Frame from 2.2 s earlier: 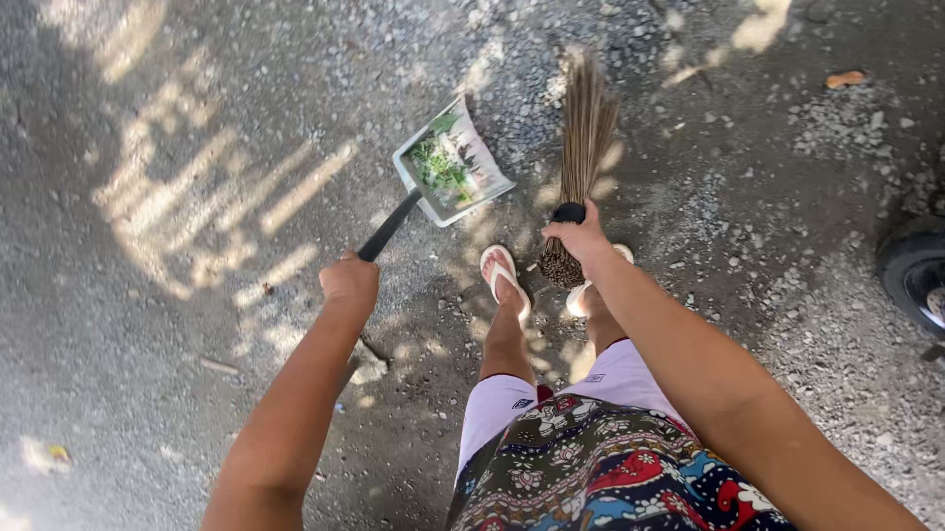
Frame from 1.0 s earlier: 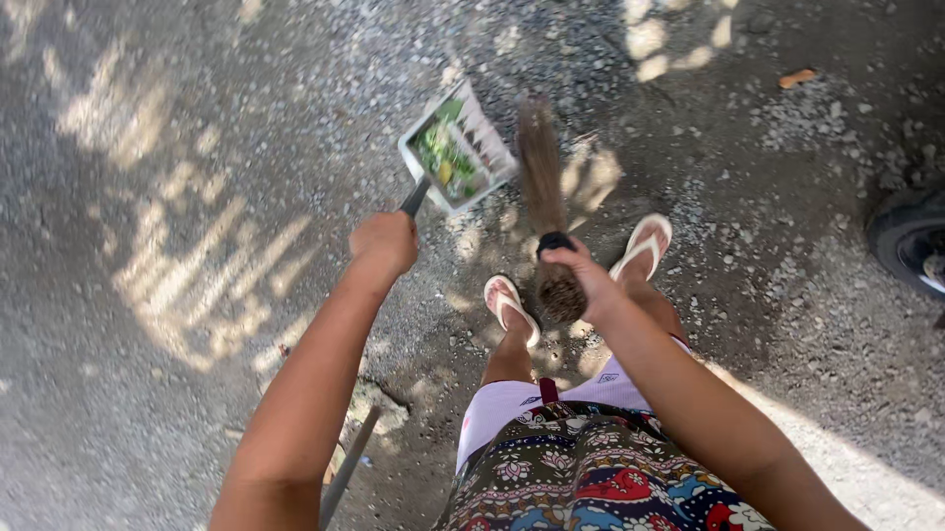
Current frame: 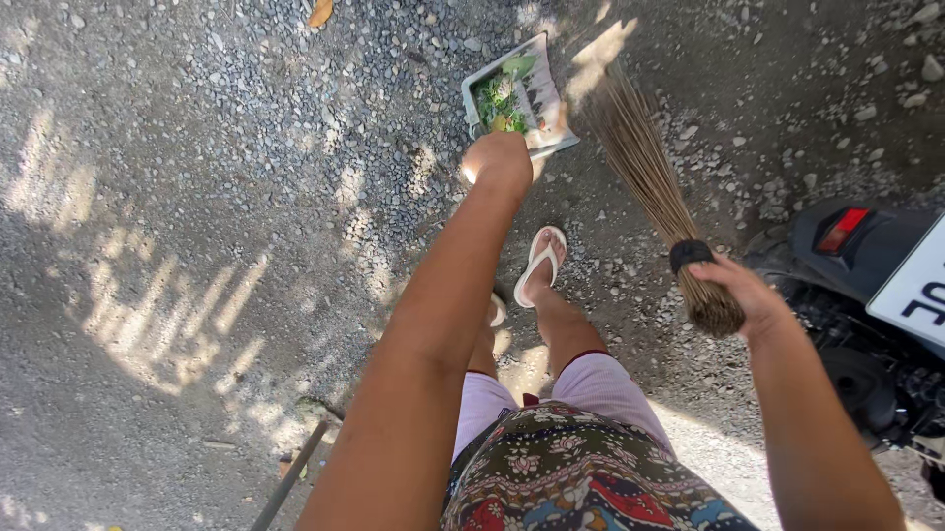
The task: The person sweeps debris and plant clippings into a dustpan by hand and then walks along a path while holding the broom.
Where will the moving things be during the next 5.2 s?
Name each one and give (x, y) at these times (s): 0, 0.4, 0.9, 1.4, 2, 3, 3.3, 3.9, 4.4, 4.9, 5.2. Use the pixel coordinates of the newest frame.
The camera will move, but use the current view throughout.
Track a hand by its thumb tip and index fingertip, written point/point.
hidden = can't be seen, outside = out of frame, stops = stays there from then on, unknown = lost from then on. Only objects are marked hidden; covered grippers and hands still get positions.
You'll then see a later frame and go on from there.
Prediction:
gray long-handled dustpan: (515, 102) (508, 83) outside outside outside outside (433, 34) (355, 138) (355, 155) (344, 169) (320, 211)
brown stick broom: (661, 207) (573, 142) outside outside outside outside outside outside (488, 96) (410, 132) (441, 156)
long orange dry leaf: (568, 115) (495, 113) outside outside outside (512, 80) (470, 124) (408, 174) (416, 175) (416, 176) (392, 209)
left hand: (512, 160)/(509, 154) (493, 150)/(494, 145) (564, 1)/(565, 1) outside outside (535, 90)/(531, 75) (479, 174)/(474, 155) (400, 199)/(398, 200) (425, 187)/(422, 184) (396, 236)/(394, 228) (372, 241)/(368, 236)
right hand: (689, 263)/(692, 248) (583, 186)/(578, 195) outside outside outside outside outside outside (508, 127)/(511, 143) (432, 156)/(432, 168) (459, 177)/(461, 188)

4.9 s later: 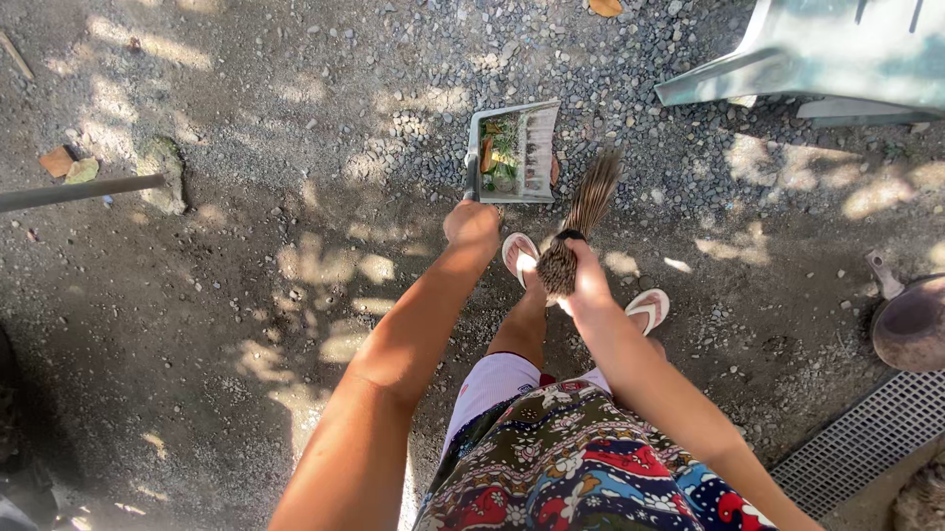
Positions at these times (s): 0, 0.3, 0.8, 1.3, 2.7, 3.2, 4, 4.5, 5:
gray long-handled dustpan: (511, 152) (463, 149) (464, 150) (504, 75) outside outside outside outside hidden
brown stick broom: (582, 215) (566, 238) (546, 224) (588, 92) outside outside outside hidden hidden
long orange dry leaf: (487, 155) (441, 148) (442, 147) (483, 92) hidden hidden hidden hidden hidden
reddish-brown dry leaf: (555, 170) (555, 170) (473, 146) (503, 86) (503, 14) outside outside outside outside
yellow-orange oval leaf: (605, 7) (605, 7) (605, 7) (605, 7) outside outside outside outside outside
left hand: (478, 231)/(481, 221) (465, 217)/(464, 205) (459, 213)/(450, 202) (443, 131)/(439, 123) outside outside outside outside outside
right hand: (572, 243)/(560, 245) (557, 263)/(548, 267) (539, 257)/(529, 259) (597, 145)/(588, 151) (606, 26)/(592, 39) outside outside unknown

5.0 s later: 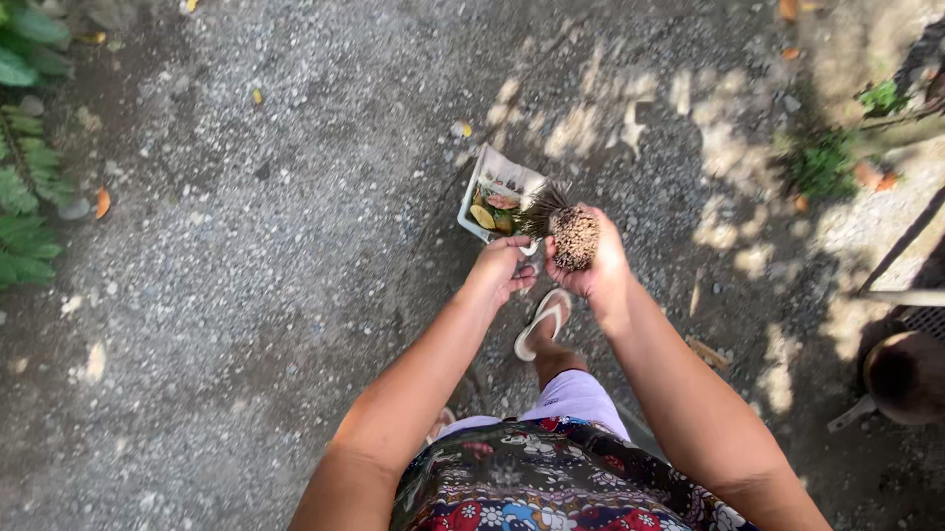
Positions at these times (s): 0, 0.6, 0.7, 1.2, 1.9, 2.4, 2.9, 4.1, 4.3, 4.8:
gray long-handled dustpan: (499, 198) outside outside outside outside outside outside outside outside outside
brown stick broom: (560, 223) outside outside outside outside outside outside outside outside outside
reddish-brown dry leaf: (501, 201) outside outside outside outside outside outside outside outside outside
yellow-orange oval leaf: (481, 217) outside outside outside hidden hidden outside outside outside outside
left hand: (521, 253)/(527, 238) (629, 21)/(630, 7) outside outside outside outside outside outside outside outside
right hand: (585, 205)/(562, 219) outside outside outside outside outside outside outside outside outside

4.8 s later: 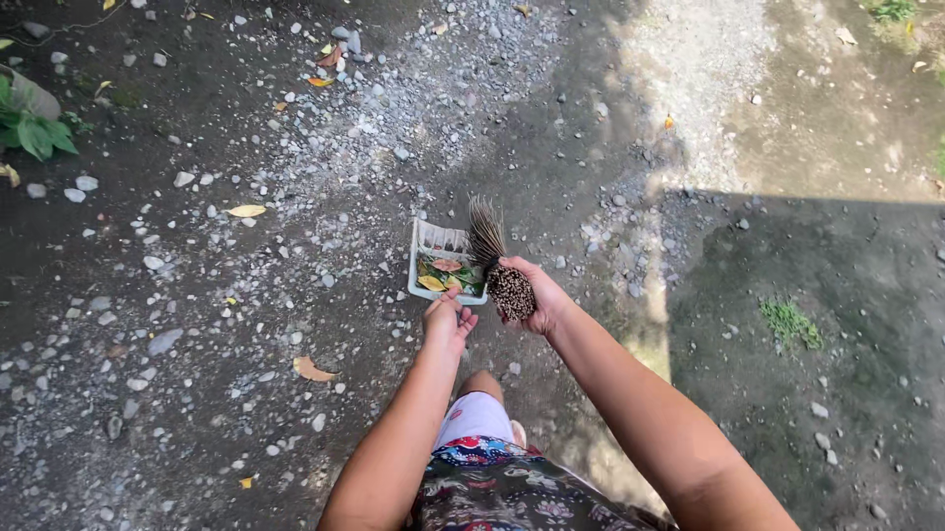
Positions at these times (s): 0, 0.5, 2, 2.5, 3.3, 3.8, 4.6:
gray long-handled dustpan: (447, 263) (507, 125) outside hidden hidden hidden hidden
brown stick broom: (495, 263) (553, 84) outside outside outside outside outside
reddish-brown dry leaf: (446, 265) (505, 129) outside hidden hidden hidden hidden
yellow-orange oval leaf: (431, 283) (491, 136) outside hidden hidden hidden hidden
left hand: (459, 304)/(456, 286) (509, 162)/(509, 155) outside outside outside outside outside
right hand: (503, 258)/(499, 276) (562, 73)/(558, 89) outside outside outside outside outside

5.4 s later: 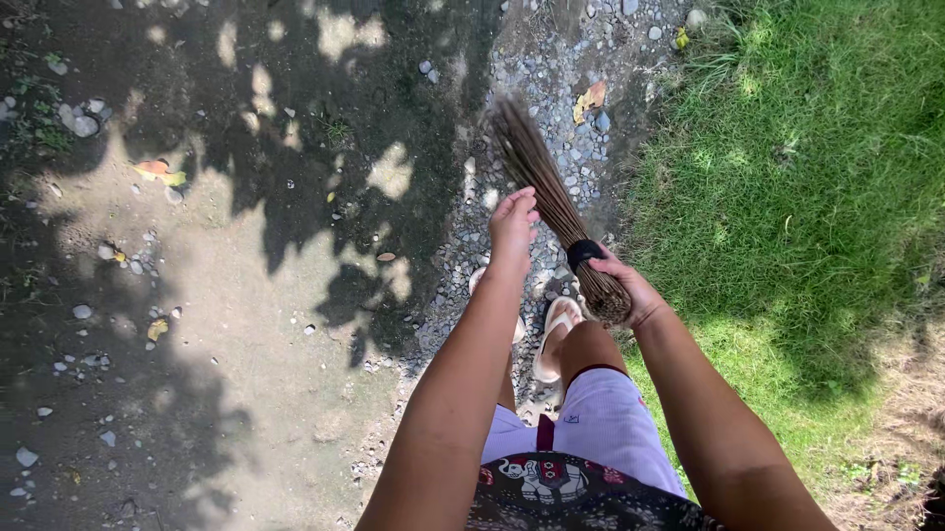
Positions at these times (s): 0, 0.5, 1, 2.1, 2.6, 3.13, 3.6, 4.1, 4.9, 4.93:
brown stick broom: (558, 211) (581, 146) (687, 44) outside outside outside outside outside outside outside
left hand: (529, 196)/(533, 191) (599, 114)/(601, 112) (674, 61)/(673, 58) outside outside outside outside outside outside outside
right hand: (595, 260)/(586, 245) (669, 192)/(646, 170) (808, 88)/(764, 78) outside outside outside outside outside outside outside

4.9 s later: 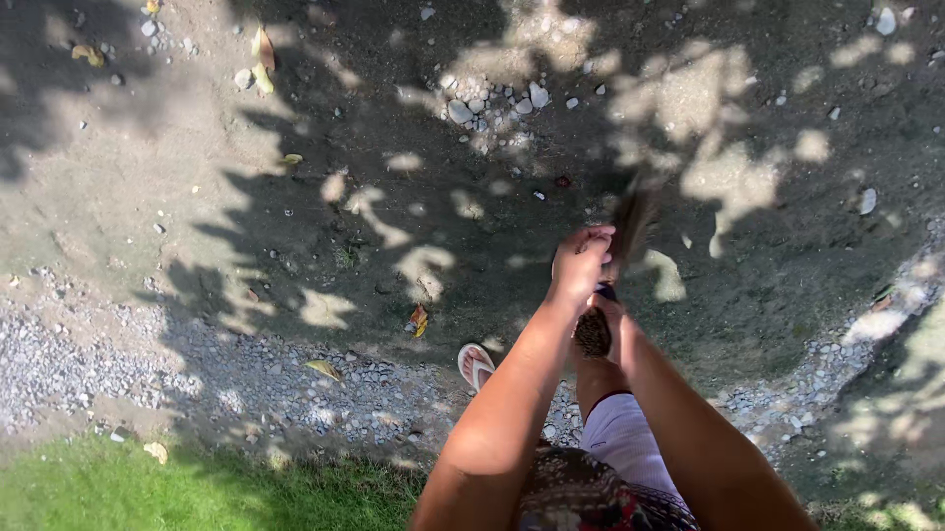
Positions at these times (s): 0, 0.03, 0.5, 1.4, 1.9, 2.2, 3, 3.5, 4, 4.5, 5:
brown stick broom: (620, 254) (599, 251) (491, 132) (164, 126) (302, 207) (96, 148) (152, 283) (308, 393) (288, 461) (19, 385) (124, 485)
left hand: (602, 235)/(608, 230) (594, 234)/(599, 230) (477, 154)/(483, 147) (186, 211)/(190, 202) (212, 274)/(220, 266) (248, 283)/(252, 276) (267, 396)/(267, 390) (307, 470)/(307, 464) (171, 482)/(172, 476) (78, 483)/(81, 475) outside
right hand: (590, 302)/(584, 293) (577, 295)/(570, 288) (497, 194)/(495, 197) (182, 129)/(194, 139) (276, 196)/(299, 193) (114, 146)/(137, 132) (195, 288)/(206, 277) (291, 373)/(303, 362) (263, 433)/(274, 432) (47, 388)/(60, 379) (109, 480)/(123, 473)

